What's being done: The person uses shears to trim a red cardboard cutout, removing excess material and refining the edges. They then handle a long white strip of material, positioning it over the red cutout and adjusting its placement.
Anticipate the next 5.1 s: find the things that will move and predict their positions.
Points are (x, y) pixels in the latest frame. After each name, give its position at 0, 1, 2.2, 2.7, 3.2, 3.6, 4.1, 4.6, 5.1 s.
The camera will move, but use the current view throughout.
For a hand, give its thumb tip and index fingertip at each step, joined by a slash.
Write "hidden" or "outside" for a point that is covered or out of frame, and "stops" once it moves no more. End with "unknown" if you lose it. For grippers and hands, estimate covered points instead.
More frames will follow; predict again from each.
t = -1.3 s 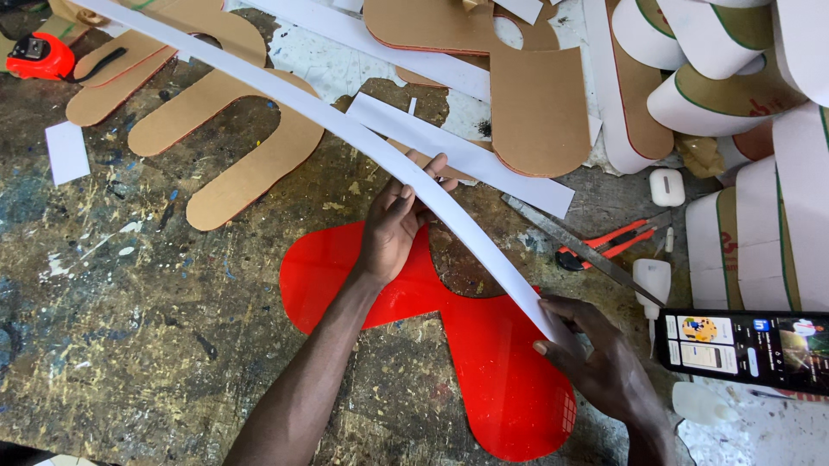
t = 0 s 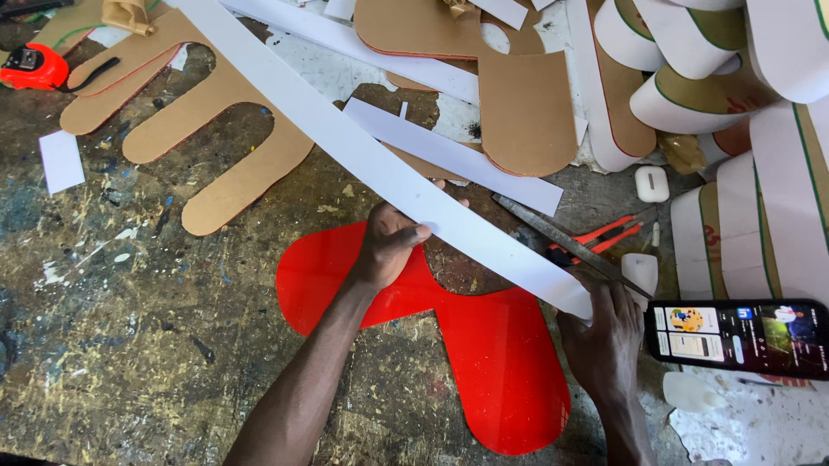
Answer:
long white strip: (350, 145) (354, 138) (351, 151) (353, 155) (334, 172) (337, 180) (359, 197) (374, 207) (413, 237)
red letter cutout: (437, 300) (437, 300) (453, 293) (427, 280) (435, 289) (498, 318) (501, 325) (521, 345) (527, 358)
red utility knife: (592, 241) (592, 241) (592, 241) (592, 241) (592, 241) (592, 241) (592, 241) (620, 262) (619, 271)
flat metal file: (570, 245) (570, 245) (570, 245) (570, 245) (570, 245) (570, 245) (570, 245) (602, 281) (612, 304)
white charger block: (639, 274) (639, 274) (639, 274) (639, 274) (639, 274) (639, 274) (639, 274) (654, 282) (662, 272)
left hand: (427, 232)/(437, 188) (435, 214)/(410, 163) (577, 434)/(549, 338) (465, 405)/(446, 332) (496, 435)/(480, 350) outside/(539, 401) (529, 383)/(498, 315) (543, 410)/(538, 351) (538, 438)/(528, 378)
right hand: (569, 317)/(573, 274) (536, 316)/(563, 271) (535, 314)/(545, 298) (534, 319)/(536, 302) (513, 321)/(509, 301) (516, 322)/(513, 305) (533, 338)/(533, 332) (547, 361)/(546, 356) (538, 386)/(540, 376)

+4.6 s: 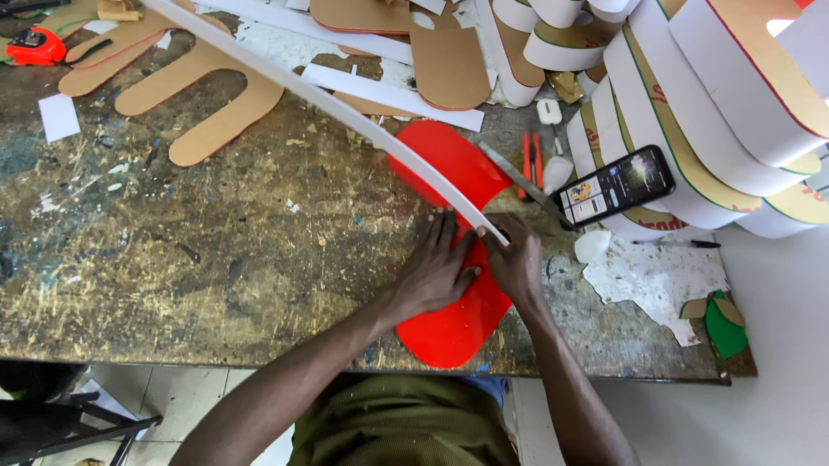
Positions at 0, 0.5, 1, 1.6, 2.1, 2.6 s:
long white strip: (330, 106) (363, 129) (315, 129) (303, 89) (288, 101) (275, 128)
red letter cutout: (460, 227) (466, 235) (460, 225) (460, 192) (460, 190) (470, 195)
red utility knife: (531, 164) (531, 169) (547, 166) (554, 159) stops
flat metal file: (521, 181) (529, 196) (546, 236) (537, 221) stops
white charger block: (557, 173) (559, 162) (567, 157) stops
left hand: (482, 272)/(475, 232) (481, 298)/(469, 254) (447, 274)/(437, 252) (403, 170)/(404, 166) (423, 214)/(434, 184) (424, 222)/(419, 196)
right hand: (479, 227)/(478, 224) (474, 249)/(474, 239) (444, 248)/(440, 229) (451, 203)/(444, 185) (454, 228)/(452, 199) (473, 240)/(473, 223)

